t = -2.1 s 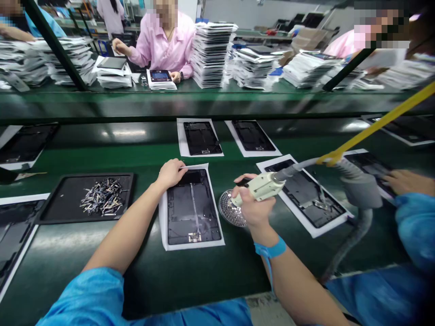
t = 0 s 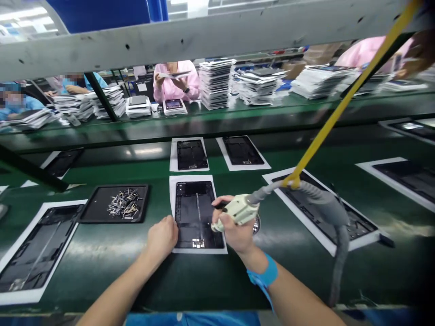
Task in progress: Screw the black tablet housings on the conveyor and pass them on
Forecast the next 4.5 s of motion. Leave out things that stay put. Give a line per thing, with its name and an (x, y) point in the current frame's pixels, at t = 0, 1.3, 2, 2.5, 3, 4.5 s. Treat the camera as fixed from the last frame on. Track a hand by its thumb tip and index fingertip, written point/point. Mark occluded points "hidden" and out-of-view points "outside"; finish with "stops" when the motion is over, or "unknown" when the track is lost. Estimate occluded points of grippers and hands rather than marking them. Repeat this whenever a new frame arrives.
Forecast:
cream electric screwdriver: (239, 210) (250, 200) (261, 196) stops
black tablet housing on white sheet: (198, 215) (130, 157) stops
black tablet housing on white sheet: (191, 154) (182, 156) (200, 257) stops
left hand: (172, 223)/(171, 229) (180, 174)/(183, 176) (195, 311)/(193, 302) (132, 203)/(133, 208) (131, 205)/(129, 208) (142, 196)/(146, 195)
right hand: (217, 212)/(219, 203) (230, 200)/(232, 195) (238, 194)/(242, 191) stops

